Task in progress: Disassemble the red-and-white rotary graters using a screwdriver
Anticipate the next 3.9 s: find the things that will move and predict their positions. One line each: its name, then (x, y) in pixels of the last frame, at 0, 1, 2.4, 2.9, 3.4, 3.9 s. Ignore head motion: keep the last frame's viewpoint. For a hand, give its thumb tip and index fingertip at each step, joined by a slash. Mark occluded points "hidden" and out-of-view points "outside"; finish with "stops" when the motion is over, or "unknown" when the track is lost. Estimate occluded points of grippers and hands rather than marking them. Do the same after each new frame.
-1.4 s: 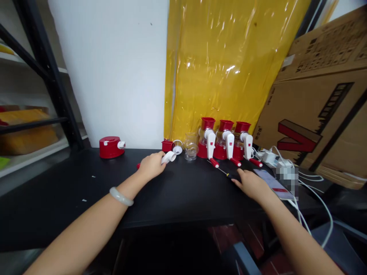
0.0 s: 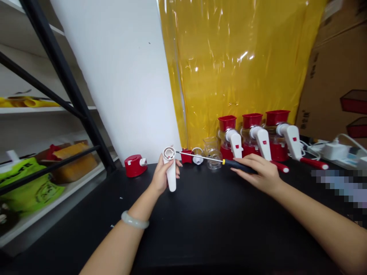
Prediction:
white crank handle with red grip: (171, 170) (172, 166) (177, 178) stops
left hand: (174, 161)/(172, 149) (177, 163)/(168, 149) (186, 171)/(177, 157) stops
right hand: (237, 170)/(235, 163) (232, 174)/(231, 168) (238, 160)/(242, 155) (237, 157)/(237, 158) (238, 156)/(239, 153) (239, 158)/(241, 155)

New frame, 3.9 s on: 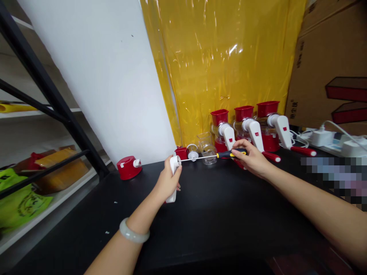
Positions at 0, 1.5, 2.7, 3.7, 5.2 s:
white crank handle with red grip: (173, 178) (171, 177) (175, 188) (175, 190) (176, 192)
left hand: (181, 167)/(173, 157) (178, 163)/(172, 156) (180, 161)/(180, 162) (181, 161)/(180, 165) (183, 162)/(183, 167)

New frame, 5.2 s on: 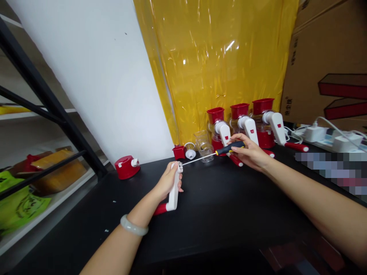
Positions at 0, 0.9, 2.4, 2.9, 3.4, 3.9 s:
right hand: (231, 148)/(233, 139) (230, 145)/(228, 141) (228, 148)/(228, 140) (231, 141)/(228, 145) (228, 145)/(227, 142) (229, 149)/(229, 140)

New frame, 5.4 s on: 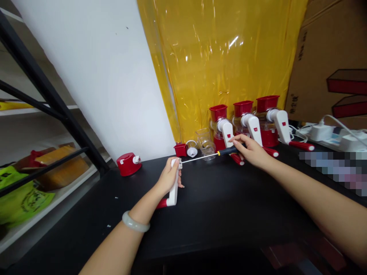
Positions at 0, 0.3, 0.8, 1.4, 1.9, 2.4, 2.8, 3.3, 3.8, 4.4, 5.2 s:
white crank handle with red grip: (174, 184) (173, 183) (174, 185) (173, 183) (174, 183) (173, 182) (174, 182) (175, 175) (178, 174) stops
black and yellow screwdriver: (220, 153) (218, 151) (221, 152) (218, 150) (219, 149) (218, 152) (219, 150) (217, 143) (220, 141) (220, 143) (220, 145)
left hand: (180, 159)/(179, 161) (178, 157)/(177, 160) (181, 159)/(180, 160) (178, 157)/(178, 160) (179, 157)/(179, 161) (179, 157)/(178, 159) (177, 156)/(177, 158) (176, 150)/(177, 151) (179, 151)/(180, 151) stops
right hand: (232, 142)/(230, 143) (230, 146)/(229, 142) (237, 135)/(232, 139) (231, 146)/(230, 138) (235, 148)/(235, 138) (234, 141)/(231, 145) (235, 143)/(233, 137) (229, 126)/(229, 134) (235, 124)/(235, 134) (230, 132)/(235, 134) (231, 132)/(234, 140)

